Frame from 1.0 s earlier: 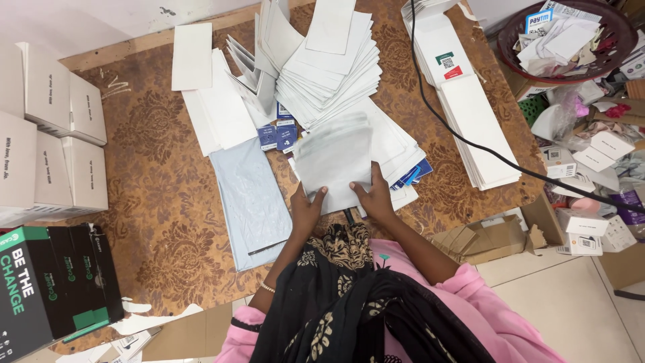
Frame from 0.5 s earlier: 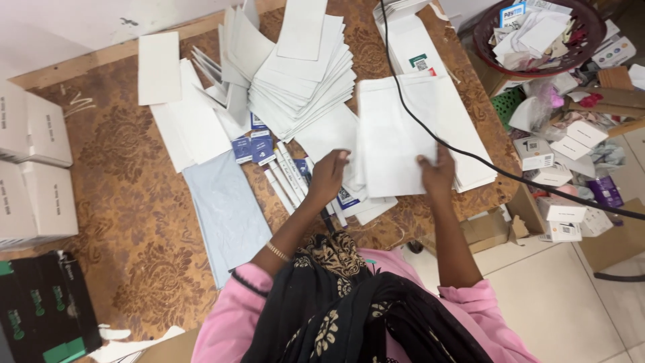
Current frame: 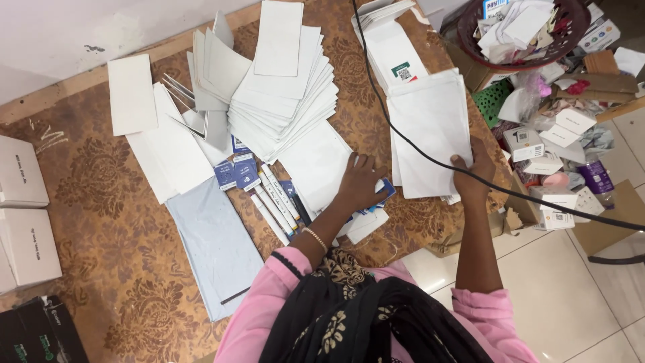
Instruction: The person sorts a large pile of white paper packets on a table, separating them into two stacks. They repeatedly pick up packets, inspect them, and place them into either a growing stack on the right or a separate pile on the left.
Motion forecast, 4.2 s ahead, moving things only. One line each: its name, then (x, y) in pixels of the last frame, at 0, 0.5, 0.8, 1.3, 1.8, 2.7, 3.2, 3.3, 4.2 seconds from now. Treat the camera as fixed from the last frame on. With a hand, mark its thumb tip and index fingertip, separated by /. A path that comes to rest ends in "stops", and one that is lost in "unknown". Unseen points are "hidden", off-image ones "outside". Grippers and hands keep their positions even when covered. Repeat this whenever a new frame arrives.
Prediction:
stack of white paper packets: (430, 135) (382, 150) (376, 151) (385, 150) (390, 151) (367, 168) stops
folded white card with QR code: hidden hidden hidden hidden hidden (172, 101) (186, 96) (182, 93) (281, 202)
bunch of folded white QR cards: hidden hidden hidden hidden hidden (167, 104) (184, 98) (179, 95) (277, 202)
loose pile of white envelopes: (317, 166) (292, 180) (285, 172) stops
left hand: (385, 194)/(382, 172) (352, 206)/(346, 189) (364, 191)/(348, 164) (384, 195)/(361, 163) (361, 148)/(343, 114) (233, 126)/(209, 112) (212, 127)/(204, 119) (203, 127)/(198, 121) (242, 208)/(255, 194)
right hand: (455, 158)/(464, 137) (409, 158)/(417, 137) (405, 158)/(416, 132) (378, 195)/(415, 175) (375, 203)/(419, 177) (321, 203)/(319, 193) (316, 206)/(314, 199) (316, 208)/(315, 200) (311, 214)/(321, 185)

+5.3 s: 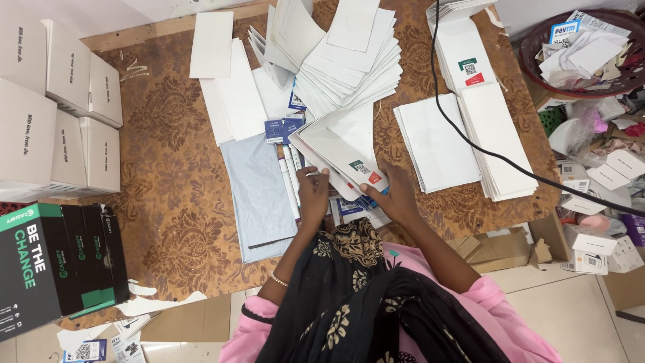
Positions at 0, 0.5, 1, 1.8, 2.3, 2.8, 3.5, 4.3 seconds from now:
folded white card with QR code: (343, 153) (361, 145) (445, 116) (469, 46) stops
folded white card with QR code: (324, 167) (330, 165) (332, 160) (332, 160) (330, 162) (334, 161) (346, 163) (469, 89)
bunch of folded white QR cards: (321, 169) (326, 169) (327, 163) (327, 163) (322, 166) (327, 165) (314, 152) (318, 173)
left hand: (325, 171)/(317, 169) (352, 174)/(333, 156) (422, 156)/(420, 131) (442, 145)/(435, 125) (376, 164)/(375, 151) (324, 169)/(301, 152) (340, 172)/(328, 153) (443, 160)/(439, 130)
right hand: (362, 189)/(382, 162) (388, 184)/(394, 164) (432, 166)/(462, 145) (445, 104)/(477, 86) (441, 123)/(465, 105) (354, 170)/(367, 155) (362, 181)/(376, 159) (495, 112)/(495, 106)

